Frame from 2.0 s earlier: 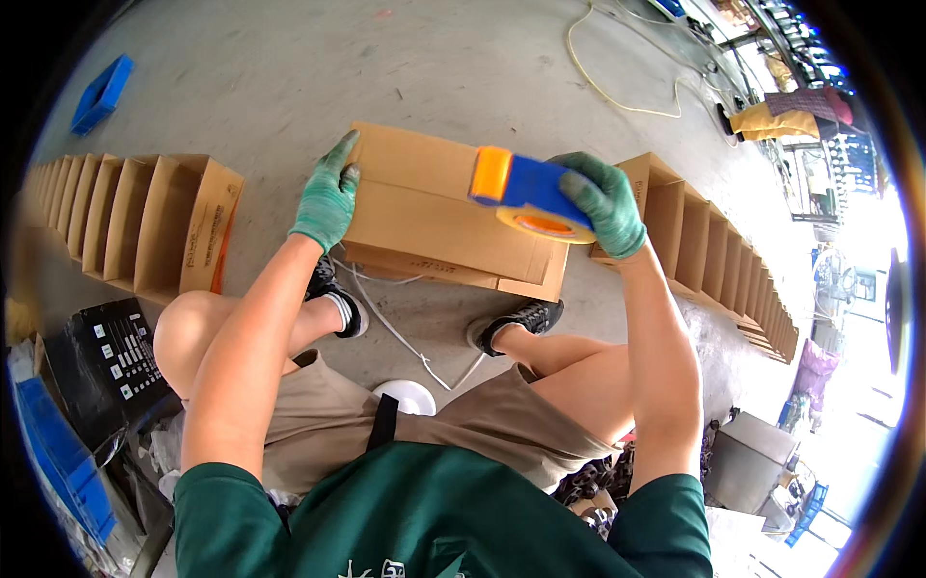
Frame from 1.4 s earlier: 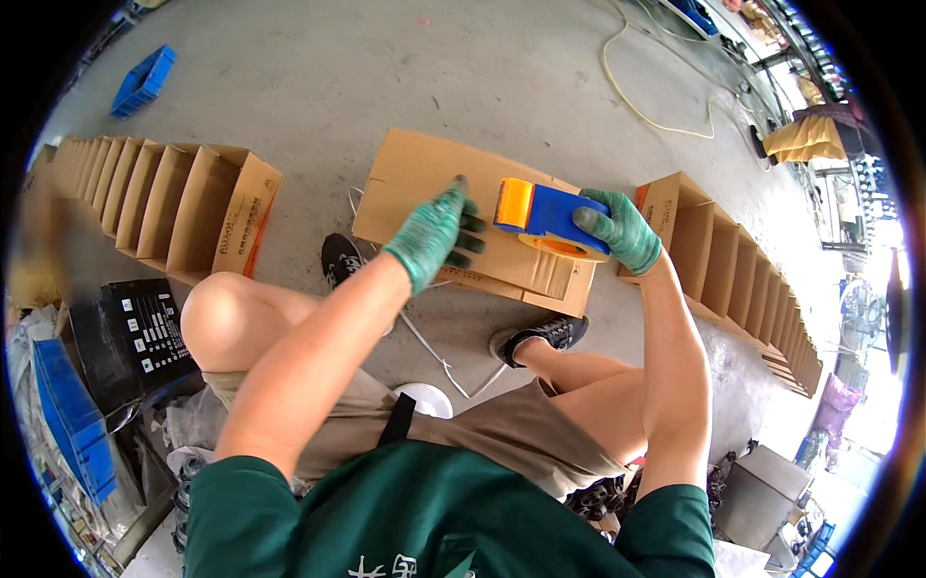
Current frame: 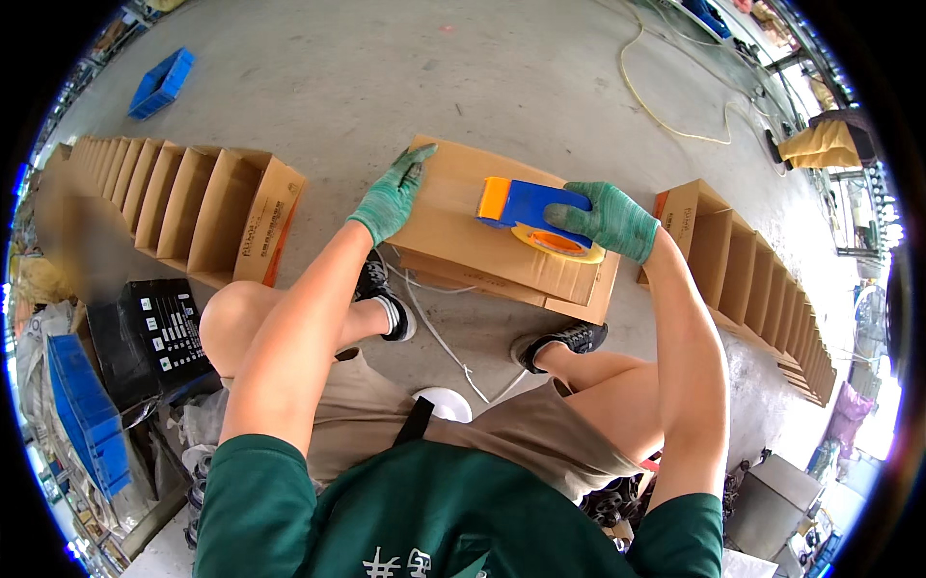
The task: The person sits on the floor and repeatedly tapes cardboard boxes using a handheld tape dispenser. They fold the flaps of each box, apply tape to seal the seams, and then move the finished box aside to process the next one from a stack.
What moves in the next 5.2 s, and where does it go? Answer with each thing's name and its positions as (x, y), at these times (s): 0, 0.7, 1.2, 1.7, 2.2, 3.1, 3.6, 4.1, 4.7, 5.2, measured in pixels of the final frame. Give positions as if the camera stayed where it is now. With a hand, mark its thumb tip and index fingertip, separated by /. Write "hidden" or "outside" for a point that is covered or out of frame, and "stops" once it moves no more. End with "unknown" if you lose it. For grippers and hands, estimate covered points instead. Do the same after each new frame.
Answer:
blue and orange tape dispenser: (538, 217) (634, 274) (603, 272) (596, 256) (600, 253) (590, 259) stops
brown cardboard box with orange stripe: (485, 217) (505, 222) (498, 222) (502, 224) (484, 221) (675, 191) (672, 206) (666, 218) (699, 243) (713, 252)
left hand: (422, 170)/(431, 147) (425, 185)/(425, 147) (602, 271)/(602, 255) (553, 221)/(575, 198) (410, 160)/(372, 145) (570, 121)/(570, 101) (479, 130)/(487, 120) (488, 161)/(500, 140) (489, 179)/(487, 158) (463, 188)/(471, 167)
right hand: (549, 213)/(562, 217) (634, 273)/(639, 250) (598, 289)/(604, 268) (573, 264)/(573, 246) (587, 243)/(581, 236) (693, 275)/(683, 268) (686, 226)/(709, 210) (664, 230)/(668, 227) (702, 271)/(714, 272) (659, 227)/(665, 223)

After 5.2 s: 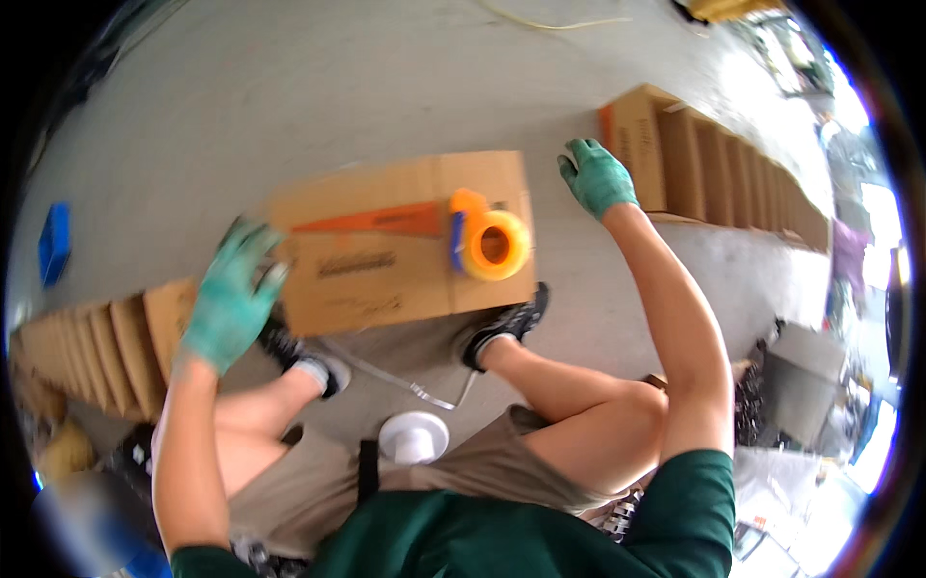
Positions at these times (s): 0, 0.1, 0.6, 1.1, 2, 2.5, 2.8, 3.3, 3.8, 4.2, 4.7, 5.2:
blue and orange tape dispenser: (489, 238) (489, 238) (497, 223) (503, 216) (488, 310) (488, 310) (488, 310) (488, 310) (488, 310) (488, 310) (488, 310) (528, 232)
brown cardboard box with orange stripe: (402, 241) (402, 241) (392, 238) (330, 236) (280, 288) (302, 228) (306, 227) (326, 224) (320, 254) (332, 256) (339, 250) (353, 245)
left hand: (275, 270)/(275, 236) (268, 273)/(267, 243) (296, 270)/(287, 253) (220, 250)/(219, 239) (186, 299)/(175, 280) (249, 309)/(226, 263) (249, 309)/(224, 253) (237, 236)/(208, 230) (246, 254)/(209, 219) (228, 253)/(212, 221) (239, 249)/(220, 217) (241, 248)/(226, 212)
right hand: (565, 159)/(573, 149) (488, 213)/(495, 180) (485, 264)/(469, 244) (471, 235)/(479, 217) (451, 258)/(423, 231) (432, 233)/(417, 181) (442, 222)/(408, 195) (458, 208)/(440, 174) (426, 206)/(424, 180) (435, 218)/(448, 168) (439, 218)/(455, 162) (479, 239)/(493, 219)

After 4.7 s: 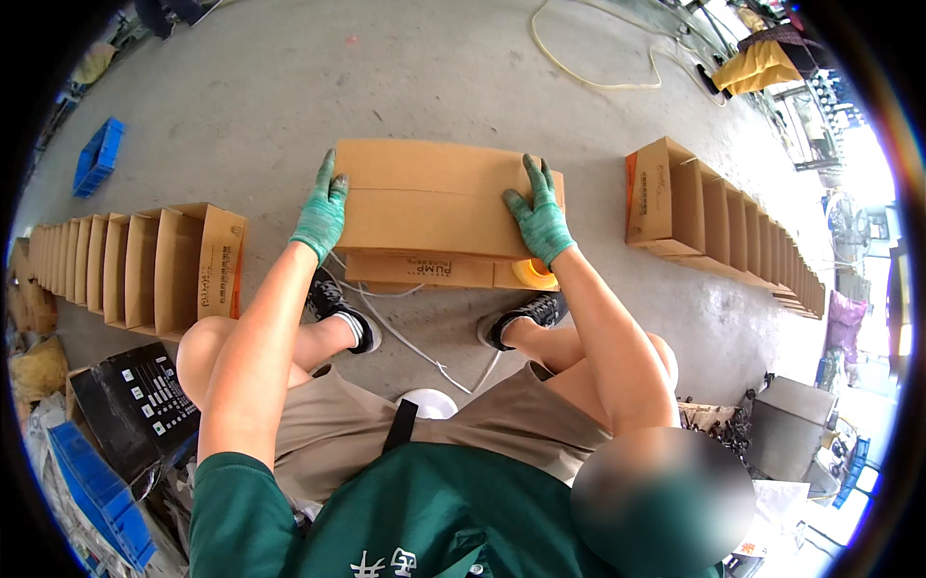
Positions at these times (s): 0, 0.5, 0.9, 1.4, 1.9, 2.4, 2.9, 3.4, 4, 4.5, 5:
blue and orange tape dispenser: (534, 270) (559, 242) (592, 157) (494, 179) (502, 181) (469, 181) (465, 184) (636, 216) (567, 213) (568, 223) (564, 229)
left hand: (345, 177)/(332, 150) (349, 175)/(346, 144) (342, 178)/(343, 153) (343, 176)/(341, 150) (436, 166)/(459, 183) (290, 179)/(308, 180) (324, 168)/(327, 150) (365, 173)/(365, 150) (441, 184)/(451, 155) (548, 235)/(549, 222) (549, 228)/(535, 216)
right hand: (512, 194)/(530, 158) (519, 242)/(531, 229) (616, 150)/(610, 127) (517, 169)/(506, 161) (524, 173)/(518, 177) (482, 179)/(495, 178) (472, 183)/(489, 181) (638, 212)/(642, 207) (575, 228)/(569, 198) (566, 249)/(557, 210) (531, 248)/(532, 238)

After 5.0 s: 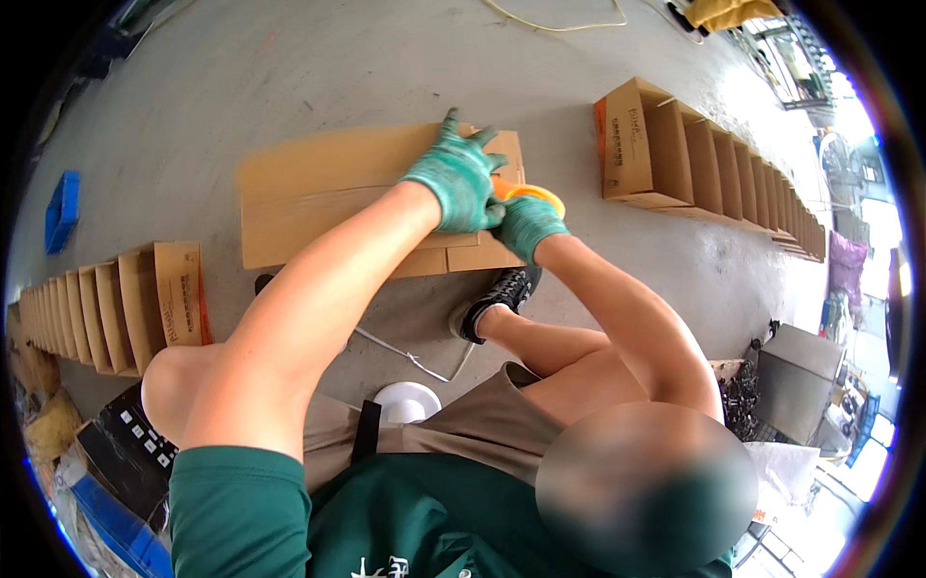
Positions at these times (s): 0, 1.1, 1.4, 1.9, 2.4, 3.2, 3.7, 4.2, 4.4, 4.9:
blue and orange tape dispenser: (524, 198) (501, 197) (501, 197) (501, 197) (498, 184) (509, 184) (484, 253) stops
brown cardboard box with orange stripe: (354, 192) (367, 122) (418, 174) (610, 100) (578, 125) stops
brown cardboard box with orange stripe: (441, 257) (441, 257) (441, 257) (441, 257) (394, 205) (351, 181) (305, 175) (304, 175) (334, 167) (347, 182)
left hand: (497, 204)/(482, 191) (148, 182)/(198, 163) (163, 167)/(208, 143) (226, 160)/(248, 149) (282, 215)/(277, 197) (242, 204)/(237, 197) (197, 216)/(190, 199) (230, 229)/(210, 201) (263, 245)/(248, 206) (268, 239)/(252, 198)
right hand: (487, 224)/(488, 212) (570, 146)/(528, 140) (527, 179)/(516, 179) (641, 173)/(632, 177) (474, 217)/(476, 181) (485, 203)/(494, 186) (447, 137)/(446, 89) (432, 183)/(407, 168) (436, 184)/(407, 158) (459, 149)/(453, 134)

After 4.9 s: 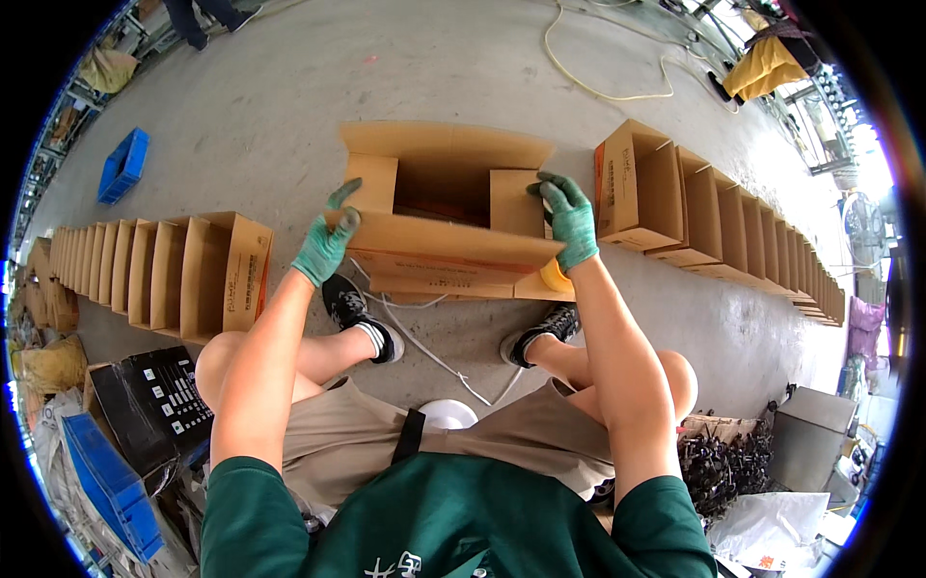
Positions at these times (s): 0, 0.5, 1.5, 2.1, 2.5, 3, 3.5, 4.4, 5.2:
blue and orange tape dispenser: (556, 275) (556, 275) (590, 256) (517, 179) (515, 206) (517, 205) (489, 201) (490, 199) (578, 234)
brown cardboard box with orange stripe: (446, 199) (443, 216) (469, 212) (448, 215) (444, 215) (431, 217) (431, 217) (434, 221) (460, 214)
left hand: (370, 230)/(358, 193) (383, 209)/(343, 162) (379, 192)/(370, 162) (366, 199)/(354, 170) (362, 185)/(351, 155) (459, 193)/(483, 207) (313, 196)/(318, 201) (371, 191)/(379, 171) (419, 205)/(430, 175)
right hand: (543, 188)/(538, 176) (525, 205)/(533, 179) (560, 253)/(564, 247) (546, 150)/(536, 152) (537, 192)/(536, 202) (539, 189)/(540, 201) (505, 201)/(512, 197) (500, 197)/(510, 196) (568, 233)/(568, 215)

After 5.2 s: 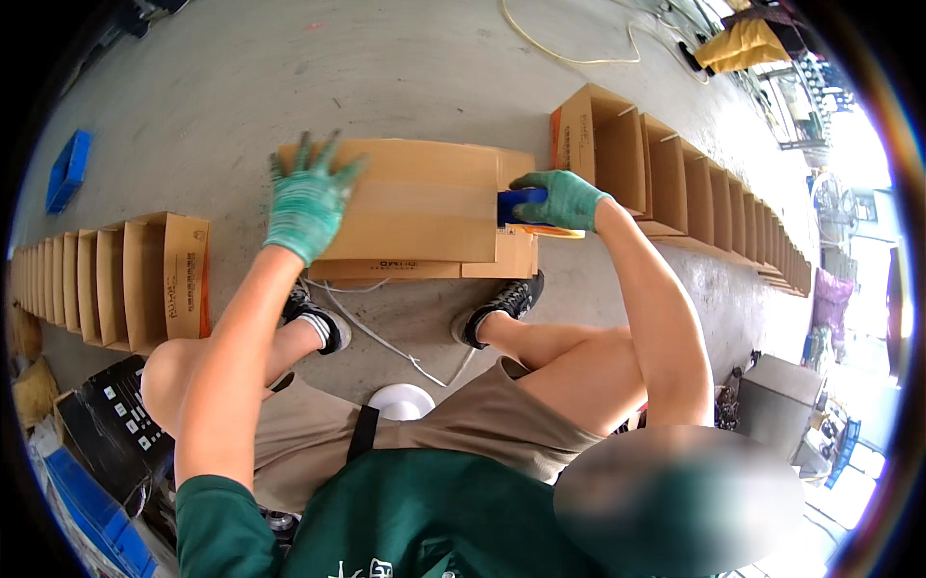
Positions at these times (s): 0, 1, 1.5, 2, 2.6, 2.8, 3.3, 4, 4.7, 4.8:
blue and orange tape dispenser: (531, 211) (511, 198) (509, 206) (509, 206) (509, 206) (509, 206) (509, 206) (499, 192) (513, 251) (513, 251)
brown cardboard box with orange stripe: (394, 199) (383, 203) (376, 186) (694, 211) (641, 313) (640, 307) (646, 304) (654, 297) stops
brown cardboard box with orange stripe: (427, 269) (427, 269) (427, 269) (427, 269) (427, 269) (427, 269) (423, 211) (398, 201) (345, 180) (345, 185)
left hand: (351, 189)/(362, 154) (394, 189)/(397, 147) (215, 161)/(231, 151) (514, 93)/(548, 98) (326, 215)/(327, 212) (303, 232)/(303, 227) (301, 233)/(298, 217) (312, 206)/(309, 196) (220, 198)/(213, 180) (223, 198)/(216, 179)
right hand: (519, 211)/(519, 189) (494, 218)/(493, 207) (480, 211)/(469, 175) (708, 303)/(709, 281) (643, 338)/(661, 343) (626, 333)/(637, 326) (649, 269)/(649, 256) (492, 223)/(487, 207) (487, 151)/(487, 106) (490, 166)/(487, 112)

